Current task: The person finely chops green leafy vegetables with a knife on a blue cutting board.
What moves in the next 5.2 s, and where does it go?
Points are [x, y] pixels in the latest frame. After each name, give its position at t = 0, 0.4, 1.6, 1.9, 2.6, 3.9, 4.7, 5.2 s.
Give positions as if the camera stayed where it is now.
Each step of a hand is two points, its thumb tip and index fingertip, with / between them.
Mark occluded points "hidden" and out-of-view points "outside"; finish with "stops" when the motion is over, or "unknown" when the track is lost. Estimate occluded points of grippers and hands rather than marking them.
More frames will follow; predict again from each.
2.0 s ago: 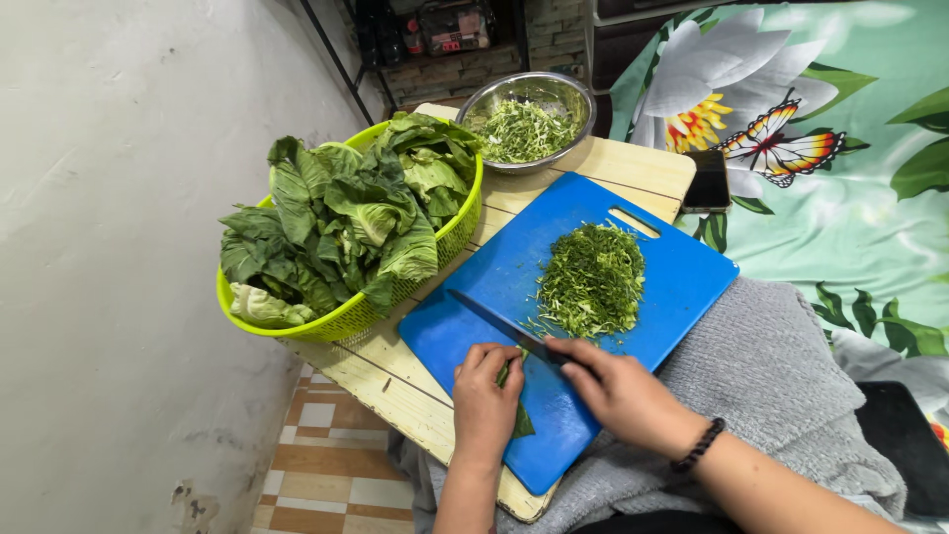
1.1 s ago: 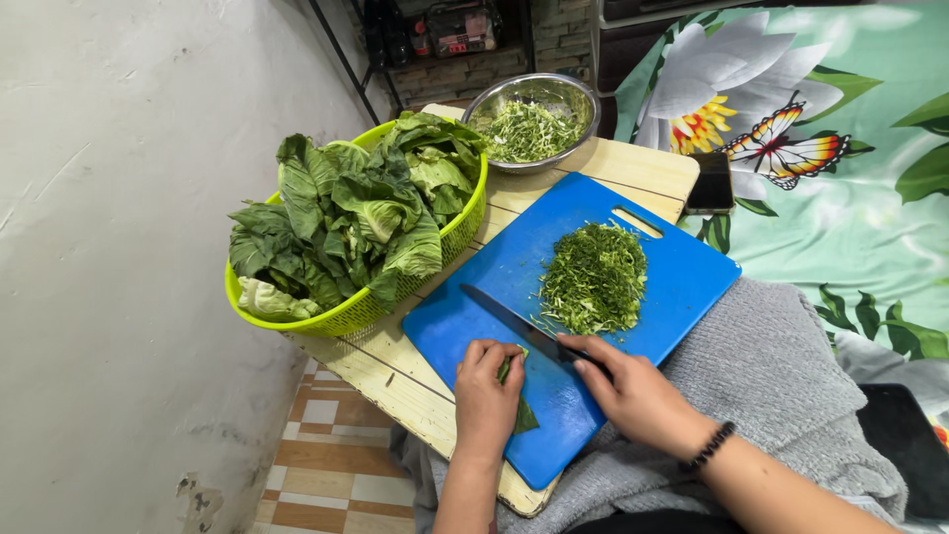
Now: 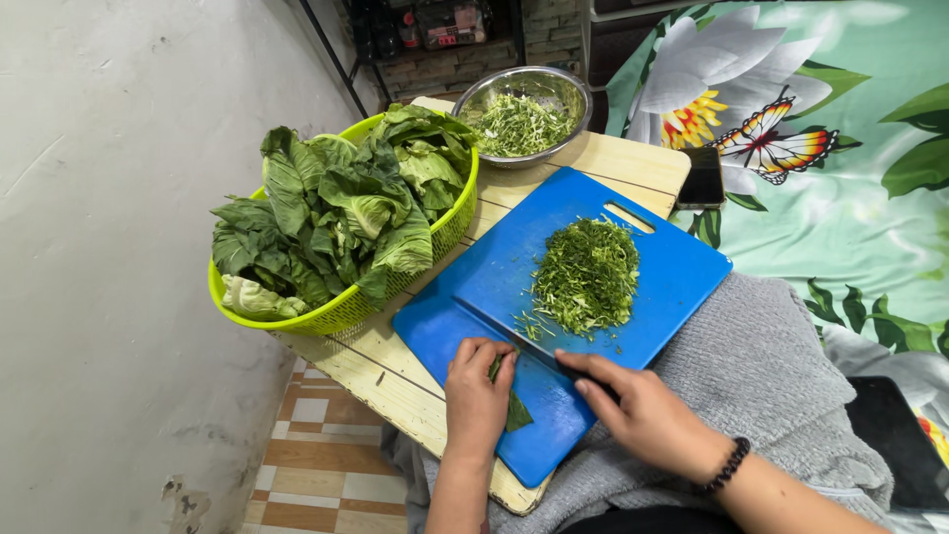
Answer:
black-handled kitchen knife: [529, 346] [512, 346] [531, 320] [558, 319] [535, 354] [540, 345] stops
folded green leaf bunch: [509, 387] [510, 389] [511, 392] [506, 392] [511, 397] [494, 367] [499, 368] [513, 351]
left hand: [512, 358]/[508, 349] [512, 359]/[507, 351] [519, 372]/[507, 355] [504, 374]/[501, 354] [515, 390]/[498, 370] [485, 399]/[503, 379] [497, 367]/[492, 347] [509, 363]/[511, 350]
right hand: [577, 386]/[558, 356] [557, 393]/[537, 360] [570, 366]/[553, 332] [599, 366]/[587, 331] [584, 397]/[560, 362] [592, 391]/[574, 359] [595, 392]/[577, 358] [602, 389]/[579, 352]

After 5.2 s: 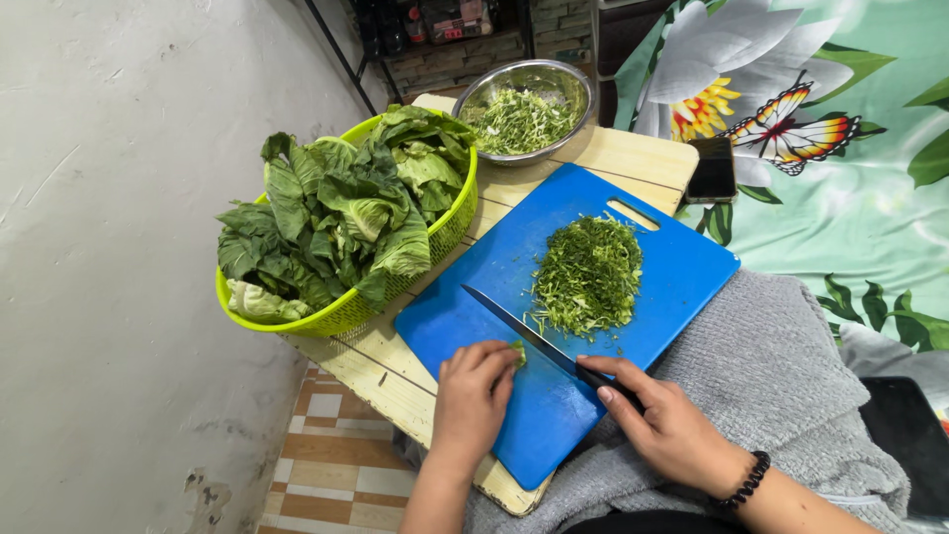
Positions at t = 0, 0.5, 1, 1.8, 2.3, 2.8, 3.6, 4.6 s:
black-handled kitchen knife: [544, 344] [547, 356] [526, 329] [541, 352] [531, 338] [536, 351] [530, 350] [548, 303]
right hand: [603, 395]/[580, 357] [605, 410]/[578, 371] [569, 368]/[551, 336] [597, 405]/[574, 373] [584, 383]/[565, 351] [598, 409]/[567, 367] [589, 407]/[561, 367] [585, 341]/[571, 312]

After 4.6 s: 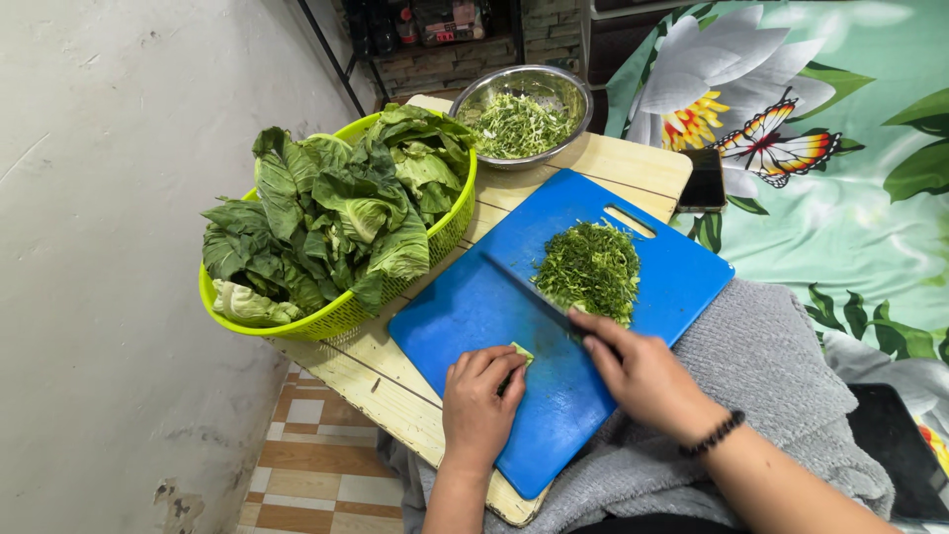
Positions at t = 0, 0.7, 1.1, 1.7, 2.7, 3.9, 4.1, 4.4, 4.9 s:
black-handled kitchen knife: [549, 304] [553, 319] [540, 362] [535, 360] [513, 349] [528, 332] [528, 351] [525, 354] [526, 339]
right hand: [587, 344]/[572, 314] [604, 371]/[590, 335] [603, 427]/[578, 389] [595, 431]/[566, 386] [564, 406]/[541, 370] [572, 371]/[557, 342] [580, 399]/[563, 366] [581, 417]/[559, 380] [572, 383]/[556, 353]

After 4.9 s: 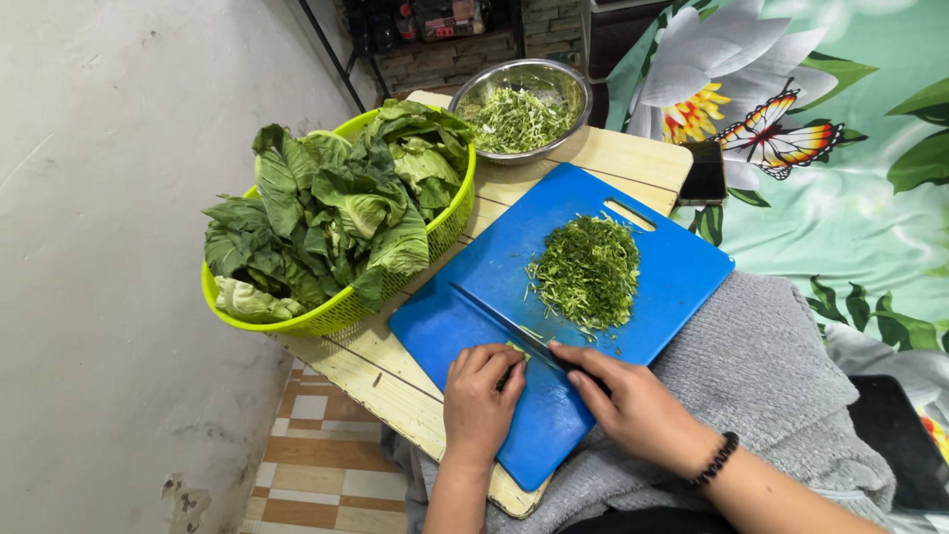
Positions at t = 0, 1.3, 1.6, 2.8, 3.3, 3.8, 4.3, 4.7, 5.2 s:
black-handled kitchen knife: [525, 335] [524, 352] [514, 346] [515, 325] [519, 354] [502, 349] [519, 348] [516, 356] [540, 323]
folded green leaf bunch: [516, 355] [511, 370] [509, 371] [507, 370] [505, 378] [507, 380] [508, 375] [506, 378] [524, 360]
right hand: [571, 378]/[555, 348] [579, 400]/[558, 369] [561, 393]/[543, 364] [558, 370]/[543, 340] [568, 402]/[549, 368] [549, 397]/[531, 365] [568, 395]/[551, 361] [566, 409]/[542, 366] [576, 366]/[561, 333]

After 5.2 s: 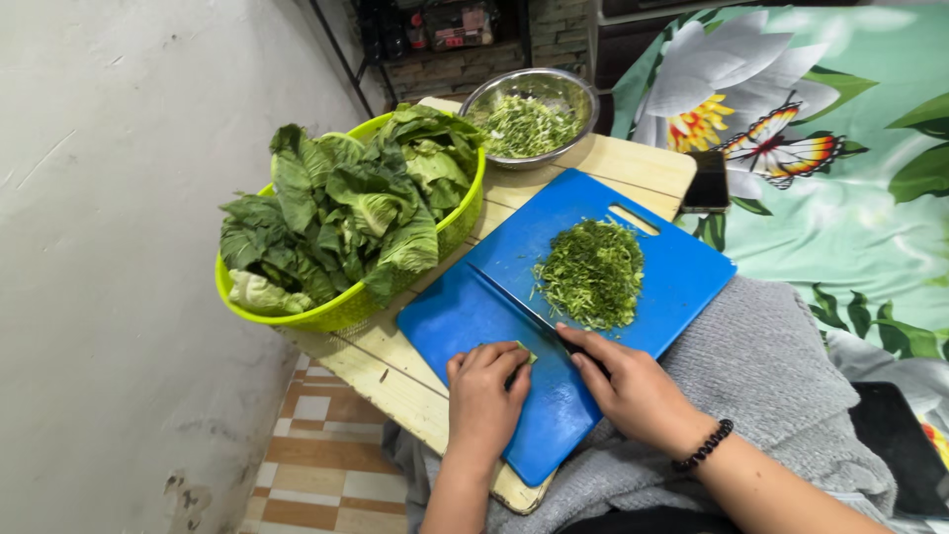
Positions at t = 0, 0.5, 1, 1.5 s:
black-handled kitchen knife: [540, 320] [529, 342] [515, 335] [525, 337]
right hand: [575, 362]/[560, 330] [576, 391]/[557, 356] [555, 380]/[540, 347] [570, 383]/[554, 352]

